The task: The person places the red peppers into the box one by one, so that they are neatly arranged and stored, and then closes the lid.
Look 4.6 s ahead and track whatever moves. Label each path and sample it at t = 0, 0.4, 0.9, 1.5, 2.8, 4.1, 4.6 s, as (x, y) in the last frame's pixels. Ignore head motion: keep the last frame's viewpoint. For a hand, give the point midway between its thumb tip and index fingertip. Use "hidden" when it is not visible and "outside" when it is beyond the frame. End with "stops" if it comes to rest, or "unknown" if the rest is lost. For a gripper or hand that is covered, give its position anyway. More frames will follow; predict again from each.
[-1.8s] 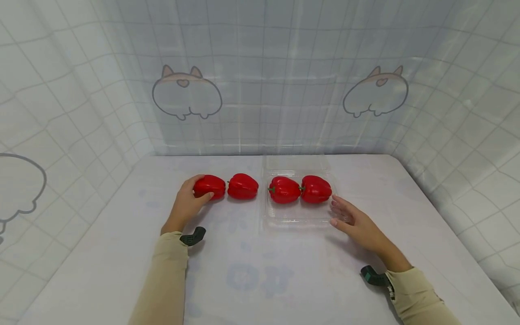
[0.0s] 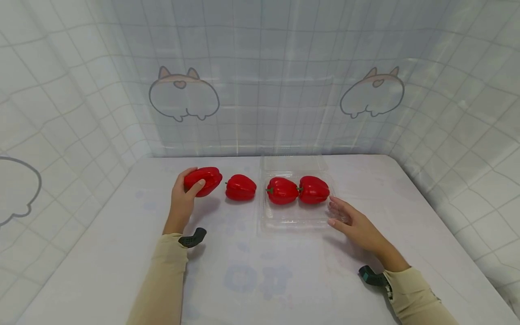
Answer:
red bell pepper: (202, 181) (206, 181) (214, 179) (228, 178) (252, 185) (268, 191) (277, 199)
left hand: (191, 174) (194, 173) (203, 171) (218, 171) (244, 178) (262, 190) (270, 197)

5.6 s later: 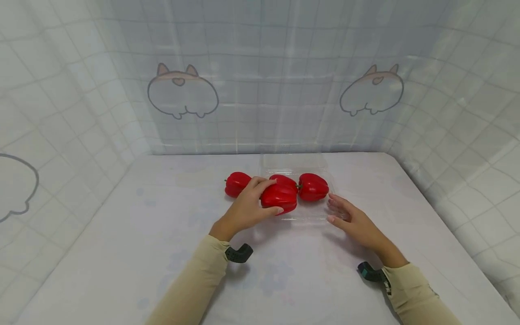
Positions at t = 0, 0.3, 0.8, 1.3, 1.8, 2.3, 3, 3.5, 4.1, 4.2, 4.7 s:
left hand: (273, 197) (274, 197) (276, 200) (277, 202) (278, 204) (278, 207) (277, 207) (279, 205) (279, 205) (279, 205) (272, 200)

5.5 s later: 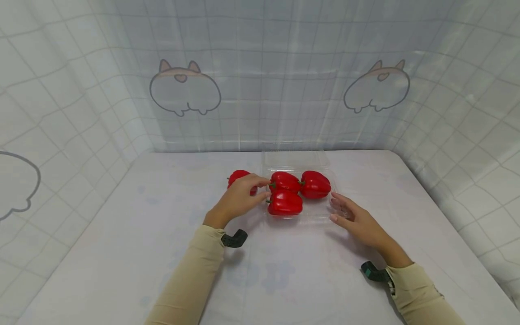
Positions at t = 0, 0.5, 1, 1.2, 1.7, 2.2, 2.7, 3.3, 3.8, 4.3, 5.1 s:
left hand: (262, 191) (250, 181) (241, 179) (239, 179) (235, 180) stops

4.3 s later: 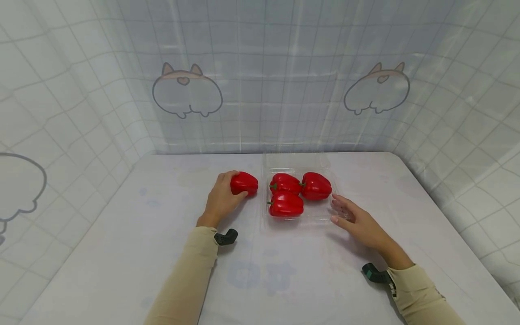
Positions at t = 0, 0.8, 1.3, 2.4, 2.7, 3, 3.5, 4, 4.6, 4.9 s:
red bell pepper: (244, 184) (243, 185) (245, 185) (246, 179) (248, 179) (251, 180) (253, 181) (257, 180) (263, 182) (267, 184)
left hand: (234, 184) (236, 184) (238, 182) (239, 177) (241, 176) (243, 176) (246, 175) (250, 175) (257, 177) (261, 178)

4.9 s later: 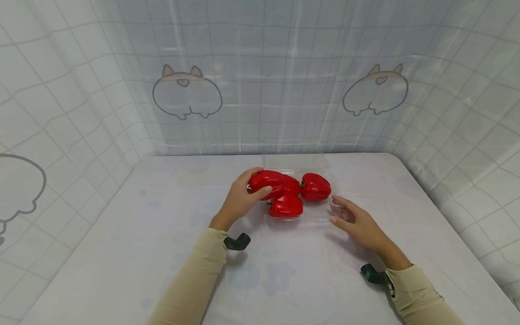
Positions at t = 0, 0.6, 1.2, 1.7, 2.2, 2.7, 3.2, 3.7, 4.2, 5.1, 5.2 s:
red bell pepper: (266, 184) (281, 178) (300, 180) (313, 182) (319, 192) (325, 198) (323, 200) (324, 202) stops
left hand: (260, 179) (275, 175) (294, 179) (307, 182) (315, 192) (321, 201) (319, 200) (320, 204) (317, 202) (312, 201) (312, 201)

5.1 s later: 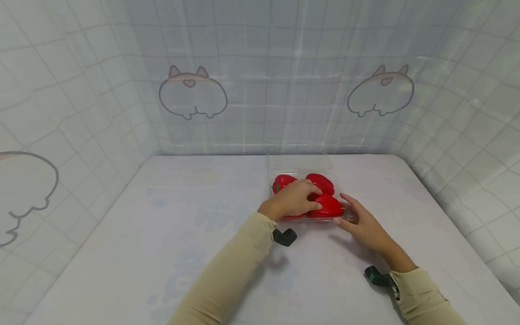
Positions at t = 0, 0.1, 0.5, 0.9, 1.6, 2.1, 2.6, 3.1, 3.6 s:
left hand: (315, 203) (315, 203) (314, 203) (305, 192) (269, 164) (256, 162) (260, 164) (260, 162) (261, 156)

